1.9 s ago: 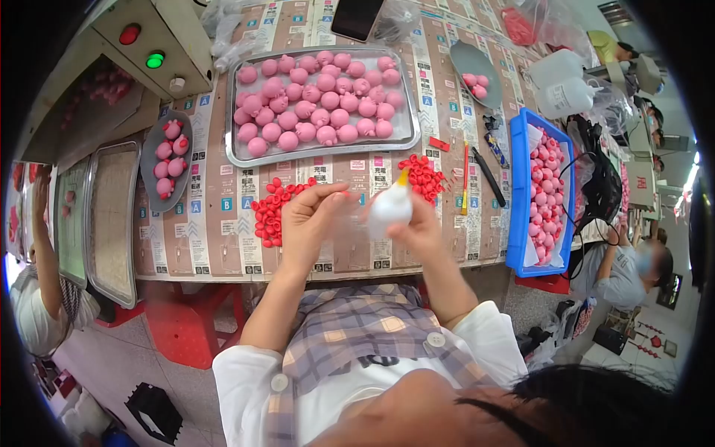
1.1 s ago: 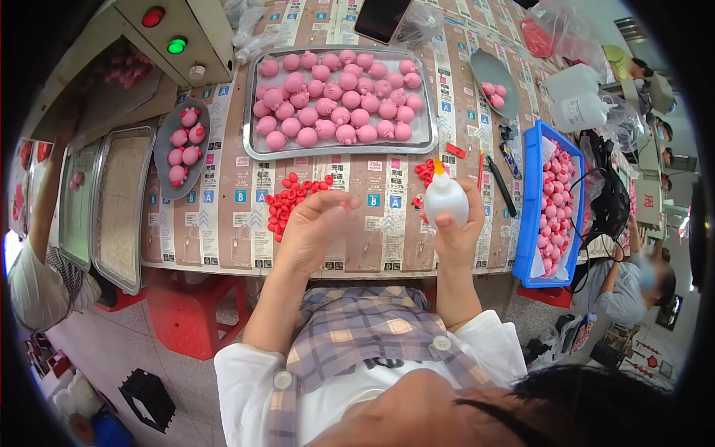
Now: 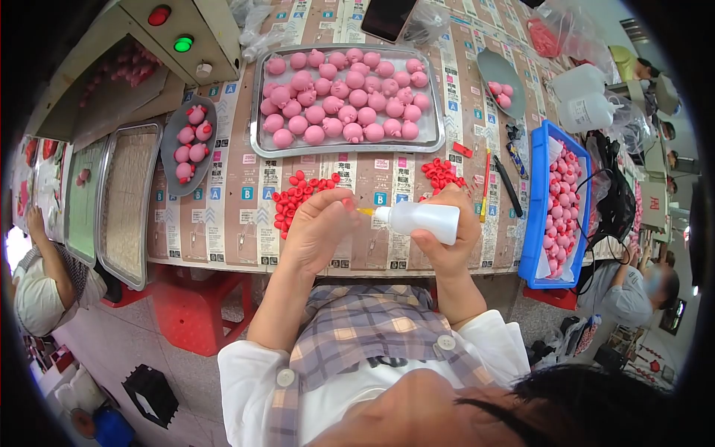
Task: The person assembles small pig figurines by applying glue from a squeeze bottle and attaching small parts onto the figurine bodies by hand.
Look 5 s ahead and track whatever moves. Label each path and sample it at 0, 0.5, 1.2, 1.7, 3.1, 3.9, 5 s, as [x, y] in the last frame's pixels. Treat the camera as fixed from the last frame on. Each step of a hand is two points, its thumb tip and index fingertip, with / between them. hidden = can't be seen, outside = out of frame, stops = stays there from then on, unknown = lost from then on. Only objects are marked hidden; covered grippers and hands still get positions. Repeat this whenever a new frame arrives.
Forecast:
white glue bottle with yellow nozzle: [421, 220] [423, 217] [496, 127] [483, 115] [431, 213] [448, 204] [479, 116]
right hand: [404, 233]/[428, 208] [409, 225]/[429, 205] [491, 132]/[496, 122] [477, 116]/[486, 107] [423, 222]/[443, 197] [449, 206]/[462, 189] [411, 138]/[414, 117]

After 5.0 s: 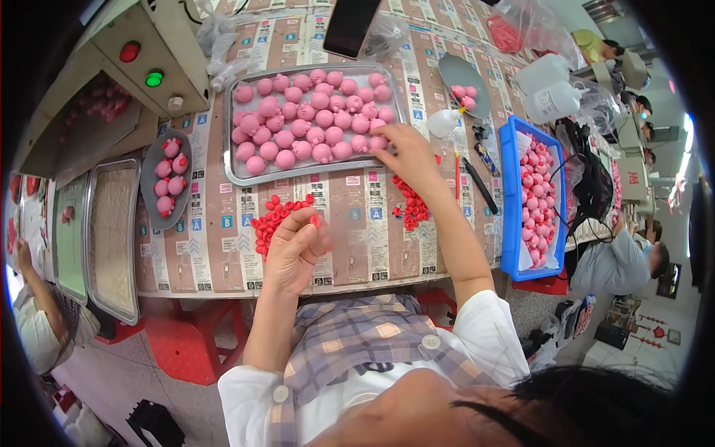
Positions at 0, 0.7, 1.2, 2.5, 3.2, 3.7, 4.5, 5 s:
white glue bottle with yellow nozzle: [444, 123] [444, 123] [444, 123] [444, 123] [444, 123] [448, 123] [387, 224] [385, 227]
pink pig figurine: [378, 143] [356, 212] [351, 226] [325, 219] [332, 211] [308, 211] stops
small red plastic part: [315, 220] [327, 219] [334, 224] hidden hidden hidden hidden hidden
small red plastic part: hidden hidden hidden [398, 179] hidden hidden [324, 224] [324, 224]
left hand: [310, 226]/[312, 211] [319, 228]/[322, 214] [331, 234]/[333, 216] [330, 232]/[317, 202] [330, 214]/[329, 194] [306, 217]/[304, 194] [301, 211]/[304, 192] [312, 215]/[306, 195]
right hand: [378, 152]/[379, 132] [377, 212]/[354, 193] [353, 241]/[352, 208] [400, 182]/[404, 175] [359, 230]/[362, 219] [438, 126]/[443, 116] [378, 240]/[399, 210] [374, 241]/[395, 215]

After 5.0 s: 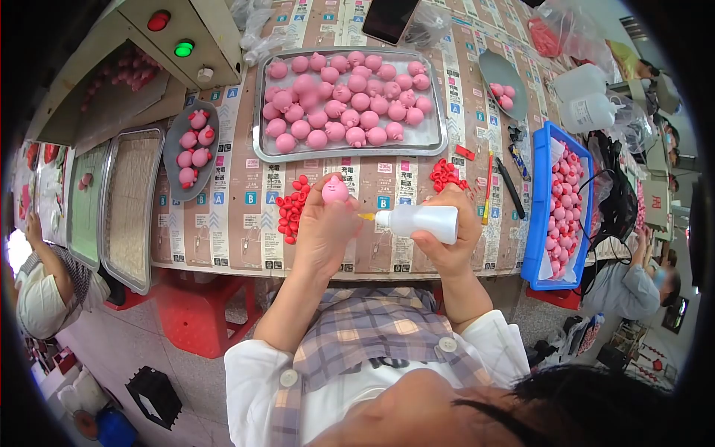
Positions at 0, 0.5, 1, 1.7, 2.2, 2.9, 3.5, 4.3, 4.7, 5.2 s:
white glue bottle with yellow nozzle: [421, 221] [430, 215] [487, 113] [480, 114] stops
pink pig figurine: [335, 192] [336, 191] [342, 192] [369, 200] [376, 215] [392, 221] [390, 228] [516, 177] [526, 106] [515, 106]
small red plastic part: [353, 209] [353, 210] [353, 210] [378, 218] [386, 220] [396, 222] [396, 232] hidden hidden hidden
left hand: [342, 199]/[337, 178] [344, 200]/[337, 178] [342, 203]/[340, 179] [367, 198]/[371, 184] [378, 230]/[366, 206] [385, 232]/[384, 205] [387, 240]/[385, 207] [394, 244]/[388, 191] [335, 213]/[335, 194] [355, 235]/[350, 227]
right hand: [405, 234]/[429, 209] [418, 225]/[439, 202] [480, 116]/[489, 105] [379, 227]/[386, 206] [399, 219]/[396, 206] [403, 217]/[371, 205] [400, 229]/[375, 210] [489, 178]/[477, 146] [518, 102]/[522, 97] [520, 106]/[526, 100]

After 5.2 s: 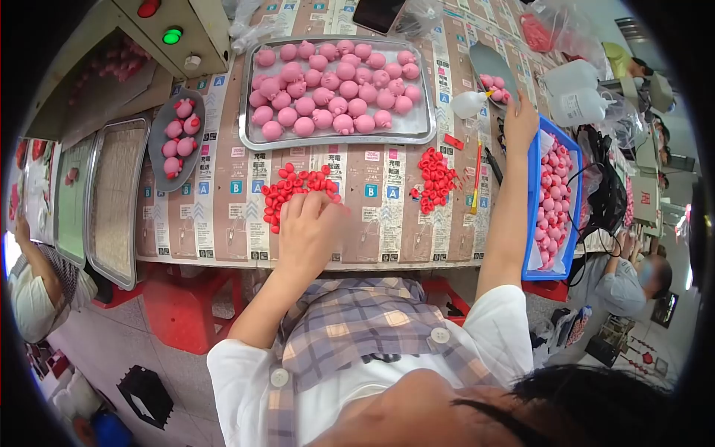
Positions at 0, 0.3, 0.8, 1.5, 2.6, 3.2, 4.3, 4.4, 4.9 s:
white glue bottle with yellow nozzle: [468, 104] [468, 104] [422, 178] [388, 207] [417, 204] [416, 201] [472, 102] stops
small red plastic part: hidden [347, 208] [360, 191] hidden [341, 193] [340, 195] [324, 192] [325, 189] [307, 196]
left hand: [343, 223]/[337, 214] [346, 223]/[345, 217] [358, 198]/[360, 189] [348, 198]/[354, 185] [330, 196]/[340, 185] [328, 193]/[338, 188] [313, 194]/[320, 181] [316, 194]/[321, 179] [302, 205]/[306, 186]
right hand: [510, 97]/[516, 92] [497, 108]/[499, 100] [419, 191]/[415, 162] [386, 220]/[382, 189] [404, 216]/[425, 190] [405, 210]/[426, 188] [475, 103]/[495, 91] [478, 100]/[496, 85] [347, 106]/[340, 91]

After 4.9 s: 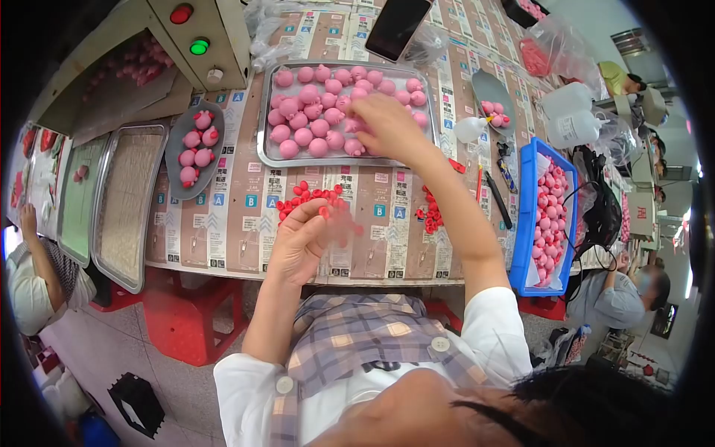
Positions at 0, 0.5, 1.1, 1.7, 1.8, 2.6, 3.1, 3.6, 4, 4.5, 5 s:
pink pig figurine: [351, 124] [379, 210] [385, 218] [387, 217] [393, 209] [386, 218] [389, 226] [358, 209] [364, 201] [361, 202] [371, 203]
small red plastic part: [324, 211] [353, 209] [360, 212] [362, 212] [359, 210] [373, 219] [382, 216] hidden hidden hidden hidden
small red plastic part: hidden hidden hidden hidden hidden hidden hidden [424, 212] [409, 215] [393, 217] [375, 219]
left hand: [319, 219]/[323, 203] [346, 214]/[351, 202] [353, 215]/[358, 201] [355, 215]/[360, 203] [352, 215]/[356, 201] [365, 230]/[371, 212] [381, 240]/[382, 211] [360, 222]/[348, 197] [366, 214]/[360, 190] [358, 201]/[366, 188] [370, 200]/[375, 192]
right hand: [361, 129]/[356, 116] [375, 228]/[379, 201] [394, 222]/[387, 205] [391, 226]/[388, 204] [404, 214]/[394, 196] [382, 231]/[390, 212] [385, 228]/[390, 216] [432, 215]/[437, 204] [409, 222]/[413, 210] [370, 230]/[373, 219] [375, 232]/[379, 221]

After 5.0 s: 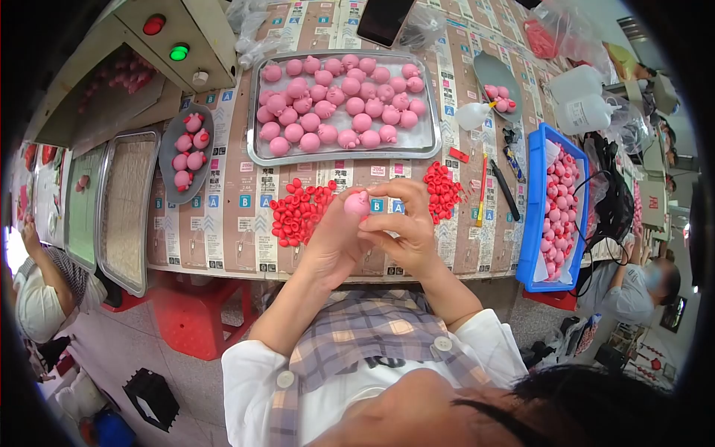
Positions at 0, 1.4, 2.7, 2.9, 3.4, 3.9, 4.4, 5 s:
white glue bottle with yellow nozzle: [471, 115] [419, 221] [494, 152] [491, 124] [476, 123] stops
pink pig figurine: [356, 205] [329, 193] [327, 194] [330, 194] [351, 194] [356, 209] [359, 214] [373, 228]
small red plastic part: [364, 220] [347, 206] [346, 207] [347, 208] [366, 208] [382, 206] [368, 208] [385, 228]
left hand: [357, 201]/[364, 190] [334, 204]/[325, 176] [334, 205]/[323, 180] [337, 203]/[324, 181] [352, 198]/[350, 178] [366, 221]/[353, 192] [364, 227]/[352, 203] [379, 240]/[369, 209]
right hand: [365, 233]/[368, 222] [406, 234]/[432, 208] [494, 155]/[501, 143] [483, 127]/[490, 117] [407, 204]/[411, 184] [385, 215]/[387, 199] [378, 222]/[375, 212] [394, 221]/[357, 212]

